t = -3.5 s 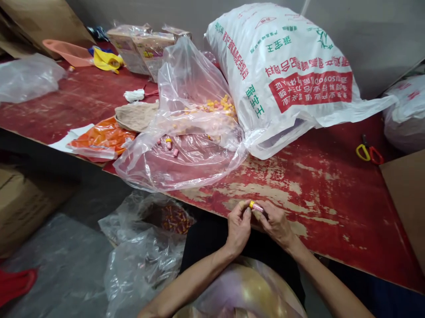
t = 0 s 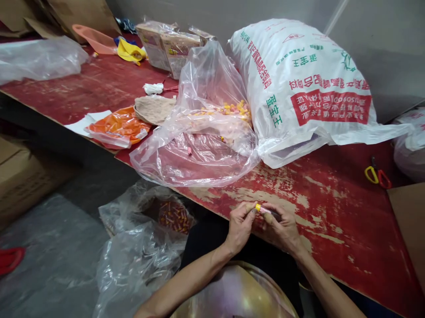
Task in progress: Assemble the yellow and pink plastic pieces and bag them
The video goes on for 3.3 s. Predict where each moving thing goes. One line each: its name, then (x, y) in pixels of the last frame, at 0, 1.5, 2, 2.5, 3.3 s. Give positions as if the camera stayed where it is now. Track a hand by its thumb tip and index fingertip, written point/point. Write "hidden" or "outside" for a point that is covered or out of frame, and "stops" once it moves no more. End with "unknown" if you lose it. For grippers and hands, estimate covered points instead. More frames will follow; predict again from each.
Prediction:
yellow and pink plastic piece: (261, 208) (202, 212) hidden hidden hidden
clear plastic tube: (270, 213) (210, 212) hidden hidden hidden
left hand: (257, 208)/(263, 206) (201, 213)/(200, 209) (183, 172)/(188, 170) (218, 139)/(221, 139) (235, 176)/(237, 173)
right hand: (263, 214)/(261, 208) (281, 165)/(275, 164) unknown

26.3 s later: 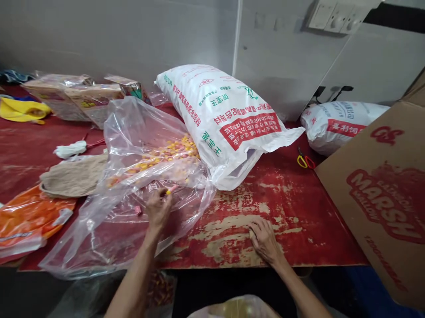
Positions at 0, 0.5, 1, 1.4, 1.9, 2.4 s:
yellow and pink plastic piece: (169, 191) (212, 251) (207, 239) (218, 227) (217, 233) (223, 238)
clear plastic tube: hidden hidden hidden (238, 223) (236, 226) (233, 235)
left hand: (170, 194)/(169, 191) (213, 256)/(209, 252) (207, 243)/(205, 238) (217, 230)/(213, 227) (218, 236)/(214, 234) (219, 242)/(221, 231)
right hand: (254, 231)/(248, 225) (237, 170)/(236, 167) (239, 190)/(239, 187) (240, 229)/(231, 220) (235, 230)/(241, 220) (229, 241)/(225, 234)

